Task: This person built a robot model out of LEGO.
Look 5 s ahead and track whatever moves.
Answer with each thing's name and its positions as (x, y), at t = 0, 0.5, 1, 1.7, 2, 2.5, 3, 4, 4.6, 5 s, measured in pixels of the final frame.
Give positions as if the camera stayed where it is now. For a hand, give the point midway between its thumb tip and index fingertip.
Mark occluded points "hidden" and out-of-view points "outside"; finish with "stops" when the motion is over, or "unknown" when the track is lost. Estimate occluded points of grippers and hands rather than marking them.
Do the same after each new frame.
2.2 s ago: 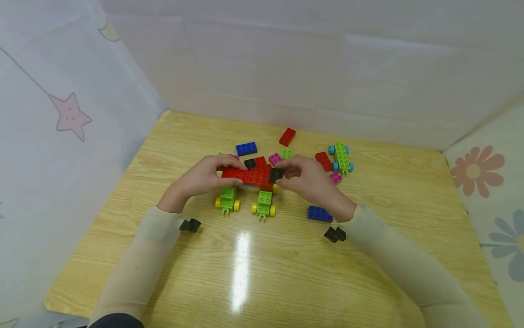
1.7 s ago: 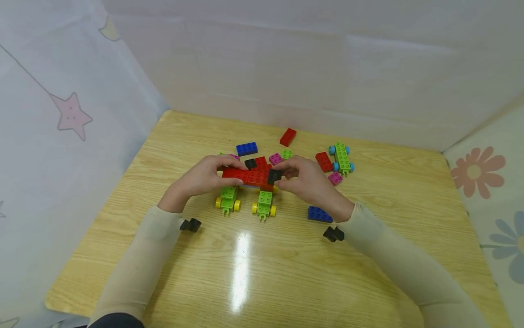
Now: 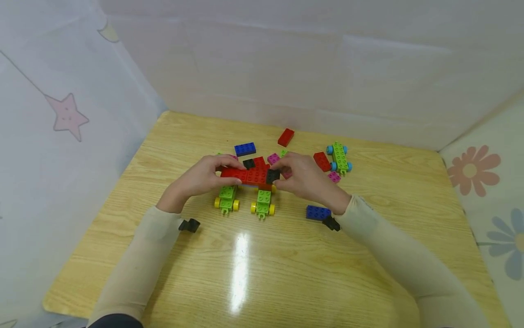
LEGO robot body with red top and green wheeled feet: (246, 186) (247, 186) (269, 196) (291, 201) (297, 201) (299, 202) (299, 202) (295, 201) stops
black square brick: (273, 176) (274, 174) (297, 186) (323, 194) (330, 196) (333, 196) (333, 196) (328, 193) stops
black square brick: (248, 164) (248, 164) (248, 164) (249, 164) (248, 164) (249, 165) (247, 166) (263, 173) (268, 184) (270, 185)
blue rectangular brick: (318, 213) (318, 213) (318, 213) (329, 220) (335, 223) stops
left hand: (236, 177) (237, 178) (244, 172) (242, 162) (243, 163) (243, 165) (242, 166) (255, 176) (261, 185) (262, 187)
right hand: (266, 179) (261, 178) (275, 188) (300, 196) (307, 196) (310, 196) (310, 196) (305, 195) stops

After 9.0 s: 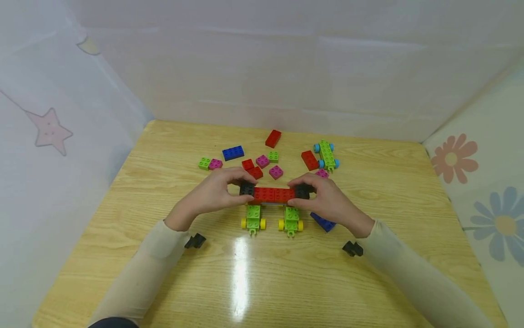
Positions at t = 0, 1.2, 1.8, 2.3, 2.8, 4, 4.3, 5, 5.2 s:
LEGO robot body with red top and green wheeled feet: (273, 203) (260, 200) stops
black square brick: (302, 191) (288, 190) stops
black square brick: (247, 190) (234, 185) stops
lime green square brick: hidden hidden (335, 206) (335, 206) (335, 206) (336, 203) (334, 200) (308, 177) (298, 173)
left hand: (247, 192) (233, 187) stops
right hand: (282, 194) (285, 189) (292, 173) (306, 181) (321, 193) (330, 205) (328, 201) (302, 178) (293, 175)

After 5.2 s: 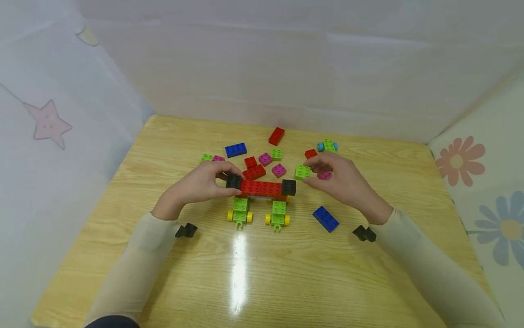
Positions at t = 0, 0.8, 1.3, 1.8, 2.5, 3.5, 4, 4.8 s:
LEGO robot body with red top and green wheeled feet: (260, 198) (260, 197) (261, 197) (261, 197) (261, 196) (261, 197) (260, 197) (276, 199)
black square brick: (289, 187) (289, 183) (289, 182) (288, 183) (287, 182) (287, 183) (286, 184) (304, 188)
black square brick: (234, 182) (234, 182) (234, 182) (234, 182) (242, 183) (242, 183) (241, 182) (251, 185)
lime green square brick: (303, 172) (272, 181) (269, 183) (269, 183) (269, 183) (269, 185) (268, 185) (286, 187)
left hand: (234, 186) (234, 186) (234, 187) (237, 185) (259, 186) (258, 187) (258, 185) (258, 146)
right hand: (297, 174) (266, 181) (263, 183) (262, 184) (262, 186) (261, 187) (262, 187) (279, 190)

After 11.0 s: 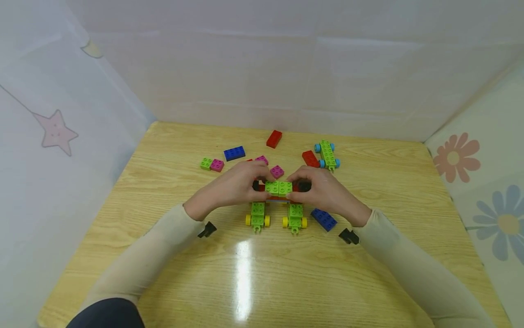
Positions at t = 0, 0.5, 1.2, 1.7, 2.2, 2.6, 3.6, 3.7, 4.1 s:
LEGO robot body with red top and green wheeled feet: (278, 201) (277, 201) (277, 202) (277, 202) (269, 202) (267, 202) (264, 202) stops
black square brick: (305, 187) (304, 187) (305, 187) (305, 187) (296, 186) (294, 186) stops
black square brick: (255, 185) (256, 185) (255, 186) (253, 186) (243, 186) (241, 186) stops
lime green square brick: (286, 189) (285, 188) (286, 188) (286, 188) (277, 188) (275, 189) (272, 190) stops
lime green square brick: (272, 188) (272, 187) (272, 188) (272, 187) (263, 188) (261, 188) (259, 189) stops
left hand: (266, 191) (266, 191) (267, 192) (266, 191) (254, 191) (252, 192) stops

